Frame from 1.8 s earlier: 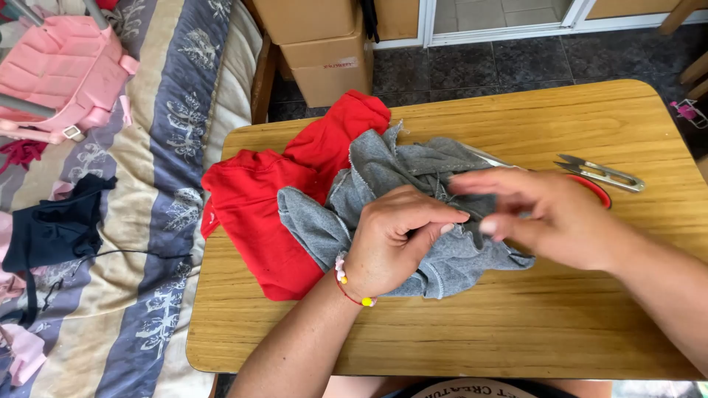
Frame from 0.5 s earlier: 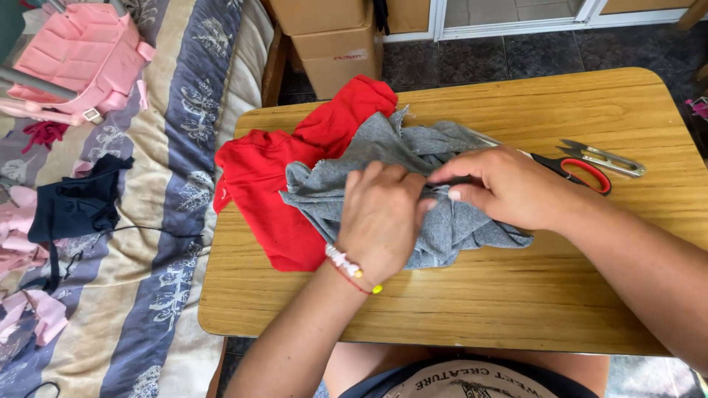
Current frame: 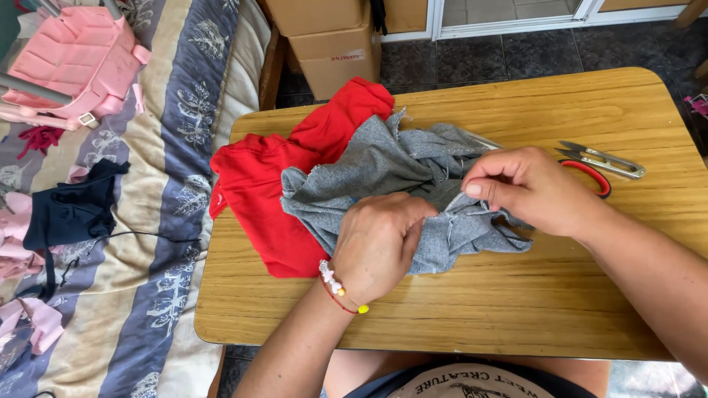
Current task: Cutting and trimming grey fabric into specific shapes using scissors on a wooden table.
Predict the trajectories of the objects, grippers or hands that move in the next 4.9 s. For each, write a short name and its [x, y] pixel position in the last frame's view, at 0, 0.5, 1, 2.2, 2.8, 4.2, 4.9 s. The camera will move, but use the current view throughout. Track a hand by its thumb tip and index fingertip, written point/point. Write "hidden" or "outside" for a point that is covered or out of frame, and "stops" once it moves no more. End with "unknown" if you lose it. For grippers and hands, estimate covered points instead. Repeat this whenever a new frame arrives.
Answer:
large grey fabric garment: [393, 182] [398, 200] [370, 178] [372, 181] [391, 208] [393, 170] [378, 185]
small grey fabric piece: hidden [535, 178] [529, 169] [529, 169] [585, 113] [524, 163] [524, 163]
left hand: [414, 222]/[434, 217] [297, 221]/[314, 217] [425, 221]/[423, 210] [438, 229]/[421, 217] [421, 292]/[421, 300] [291, 182]/[306, 168] [354, 271]/[357, 270]
right hand: [466, 190]/[469, 202] [560, 155]/[560, 161] [443, 202]/[437, 199] [468, 227]/[445, 201] [699, 80]/[679, 41] [482, 47]/[474, 15] [450, 177]/[448, 173]

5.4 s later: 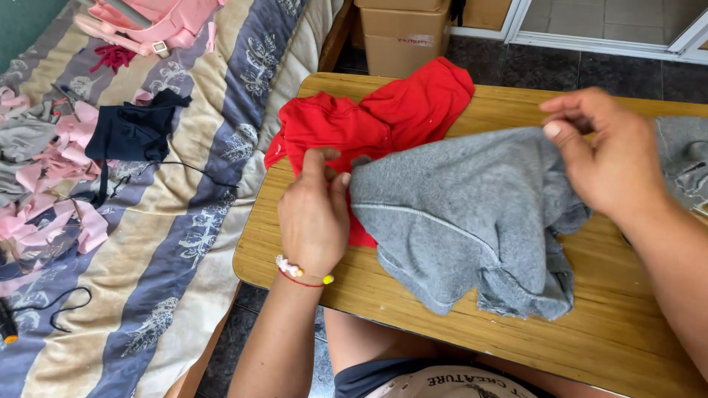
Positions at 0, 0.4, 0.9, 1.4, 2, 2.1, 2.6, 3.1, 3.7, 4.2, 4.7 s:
large grey fabric garment: [470, 216] [466, 209] [474, 208] [526, 210] [542, 214] [539, 214] [524, 217] [520, 215] [530, 218] [534, 223] [535, 215]
left hand: [344, 179]/[336, 160] [412, 222]/[411, 201] [414, 215]/[418, 218] [517, 154]/[510, 141] [543, 171]/[567, 162] [540, 176]/[539, 176] [521, 193]/[539, 183] [523, 189]/[510, 188] [549, 206]/[539, 183] [565, 200]/[551, 197] [540, 196]/[552, 180]
right hand: [552, 128]/[545, 110] [476, 275]/[495, 234] [503, 242]/[492, 231] [576, 140]/[578, 140] [593, 176]/[598, 164] [582, 182]/[586, 176] [583, 193]/[580, 191] [579, 193]/[584, 195] [565, 199]/[574, 197] [555, 205]/[567, 204] [676, 228]/[683, 228]

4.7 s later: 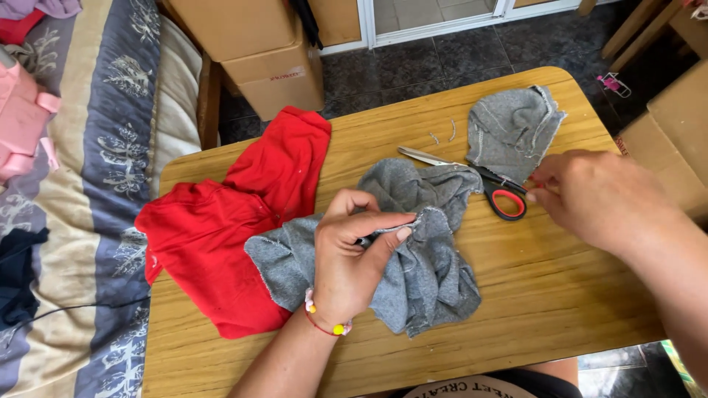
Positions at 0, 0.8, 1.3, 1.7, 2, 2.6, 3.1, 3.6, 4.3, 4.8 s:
large grey fabric garment: [409, 249] [408, 260] [408, 256] [400, 262] [401, 262] [404, 262] [406, 262] [398, 265] [403, 260] [385, 249]
red and black scissors: [481, 177] [533, 235] [561, 197] [463, 224] [460, 226] [465, 225] [456, 228] [474, 229] [480, 215] [466, 201]
left hand: [408, 228]/[409, 212] [412, 229]/[403, 222] [404, 225]/[401, 217] [405, 237]/[402, 217] [412, 237]/[406, 219] [408, 232]/[403, 217] [417, 239]/[409, 228] [377, 237]/[374, 239] [321, 223]/[325, 216] [309, 195]/[306, 193]
right hand: [535, 195]/[541, 190] [581, 273]/[615, 266] [587, 252]/[595, 198] [512, 275]/[506, 213] [511, 272]/[514, 214] [509, 258]/[531, 226] [498, 262]/[518, 218] [514, 250]/[541, 232] [505, 237]/[532, 212] [494, 226]/[520, 202]

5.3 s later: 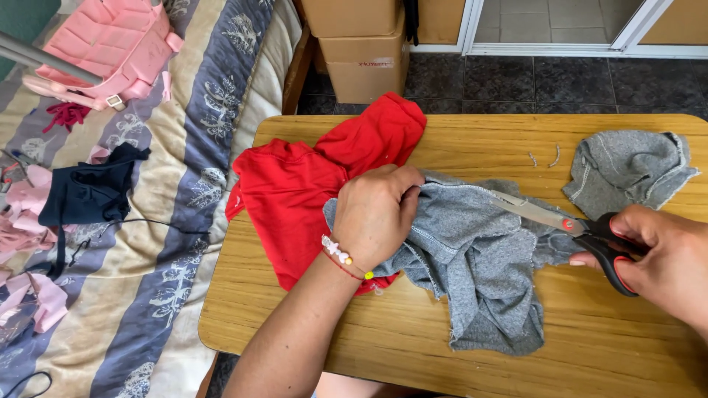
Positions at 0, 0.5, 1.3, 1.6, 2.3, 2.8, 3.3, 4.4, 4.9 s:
large grey fabric garment: [470, 249] [477, 248] [479, 251] [478, 252] [485, 255] [485, 262] [478, 253] [471, 229] [455, 223]
red and black scissors: [572, 226] [574, 224] [572, 230] [570, 232] [569, 240] [564, 263] [577, 244] [581, 165] [574, 167]
left hand: [411, 191]/[417, 186] [417, 187]/[415, 187] [448, 201]/[433, 195] [442, 207]/[442, 207] [452, 248]/[437, 245] [451, 253]/[439, 251] [421, 228]/[421, 233] [419, 122]/[424, 125] [394, 152]/[391, 158]
right hand: [574, 259]/[616, 245] [576, 257]/[619, 246] [577, 257]/[619, 248] [576, 257]/[620, 249] [577, 263]/[615, 251] [570, 287]/[604, 265] [570, 286]/[599, 263] [586, 231]/[610, 210] [582, 241]/[613, 218]

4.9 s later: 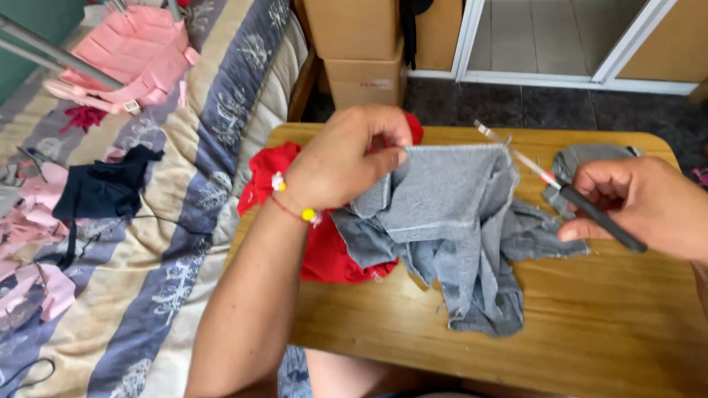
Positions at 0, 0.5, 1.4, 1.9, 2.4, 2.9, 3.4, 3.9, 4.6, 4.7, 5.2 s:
large grey fabric garment: [454, 221] [464, 247] [468, 250] [471, 251] stops
red and black scissors: [555, 184] [539, 222] [532, 252] [529, 254] [522, 258] stops
left hand: [403, 162]/[401, 165] [448, 212]/[433, 209] [461, 236]/[453, 225] [463, 237]/[460, 221] [468, 239]/[466, 228] [463, 241]/[466, 228] [464, 246]/[470, 233] [465, 245]/[468, 231] [474, 251]/[473, 242] [473, 249]/[473, 239] [467, 248]/[467, 236]
right hand: [565, 248]/[590, 228] [554, 258]/[587, 238] [541, 281]/[569, 263] [538, 281]/[569, 261] [532, 295]/[557, 253] [532, 293]/[564, 268] [529, 297]/[553, 257] [529, 295]/[559, 267] [525, 294]/[556, 265] [527, 294]/[559, 269] [527, 293]/[560, 261]

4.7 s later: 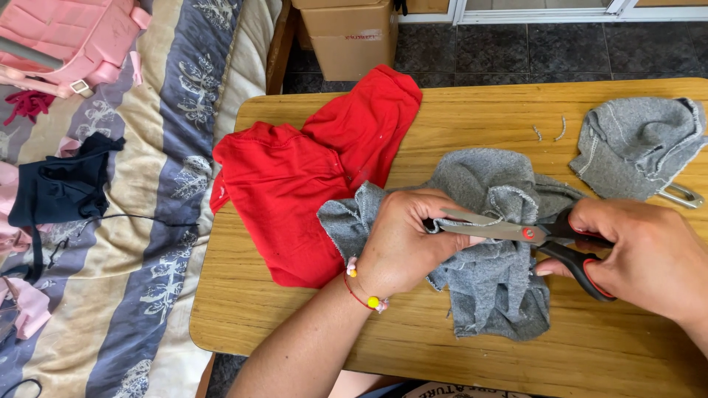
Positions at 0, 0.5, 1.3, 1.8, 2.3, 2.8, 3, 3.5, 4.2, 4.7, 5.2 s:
red and black scissors: [533, 234] [536, 233] [537, 232] [538, 235] [535, 237] [540, 234] [535, 237] [538, 235] [547, 229] [567, 219] [572, 215]
left hand: [482, 237]/[483, 226] [475, 237]/[476, 222] [469, 234]/[473, 217] [467, 228]/[472, 216] [469, 235]/[473, 219] [469, 230]/[469, 216] [470, 237]/[472, 224] [476, 236]/[475, 226] [462, 233]/[463, 210] [402, 226]/[407, 220] [414, 223]/[422, 221]
right hand: [541, 274]/[580, 244] [541, 272]/[580, 234] [543, 274]/[580, 234] [544, 273]/[587, 248] [542, 282]/[580, 243] [546, 273]/[589, 246] [542, 280]/[580, 239] [543, 273]/[589, 250] [550, 263]/[595, 239] [566, 257]/[615, 236] [565, 249]/[630, 237]

